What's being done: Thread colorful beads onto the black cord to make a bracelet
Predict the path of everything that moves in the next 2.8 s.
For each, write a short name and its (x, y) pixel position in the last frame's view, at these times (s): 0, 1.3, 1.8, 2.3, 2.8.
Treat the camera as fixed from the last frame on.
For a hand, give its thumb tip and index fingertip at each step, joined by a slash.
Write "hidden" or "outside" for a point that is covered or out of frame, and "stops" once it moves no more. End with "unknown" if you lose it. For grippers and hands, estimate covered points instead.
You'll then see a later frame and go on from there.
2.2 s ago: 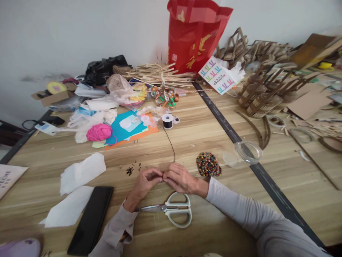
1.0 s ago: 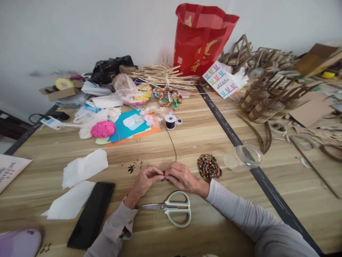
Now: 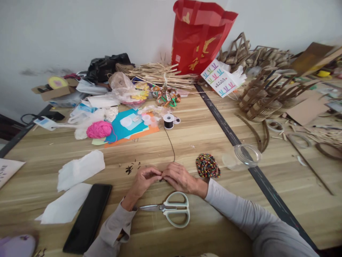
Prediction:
black cord: (174, 151) (165, 153) (165, 154) (167, 150) (170, 149)
left hand: (162, 178)/(161, 177) (160, 181)/(160, 184) (160, 178)/(160, 181) (162, 172)/(162, 175) (164, 170)/(163, 173)

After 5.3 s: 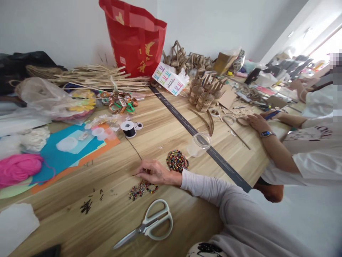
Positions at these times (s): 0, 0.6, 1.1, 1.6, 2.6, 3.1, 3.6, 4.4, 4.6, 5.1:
black cord: (137, 153) (138, 154) (138, 156) (137, 155) (137, 157) (137, 159) (137, 160) (137, 161) stops
right hand: (137, 176)/(137, 175) (137, 175)/(137, 175) (140, 174)/(140, 176) (142, 174)/(143, 177) (140, 180)/(141, 183) (139, 186)/(140, 188) stops

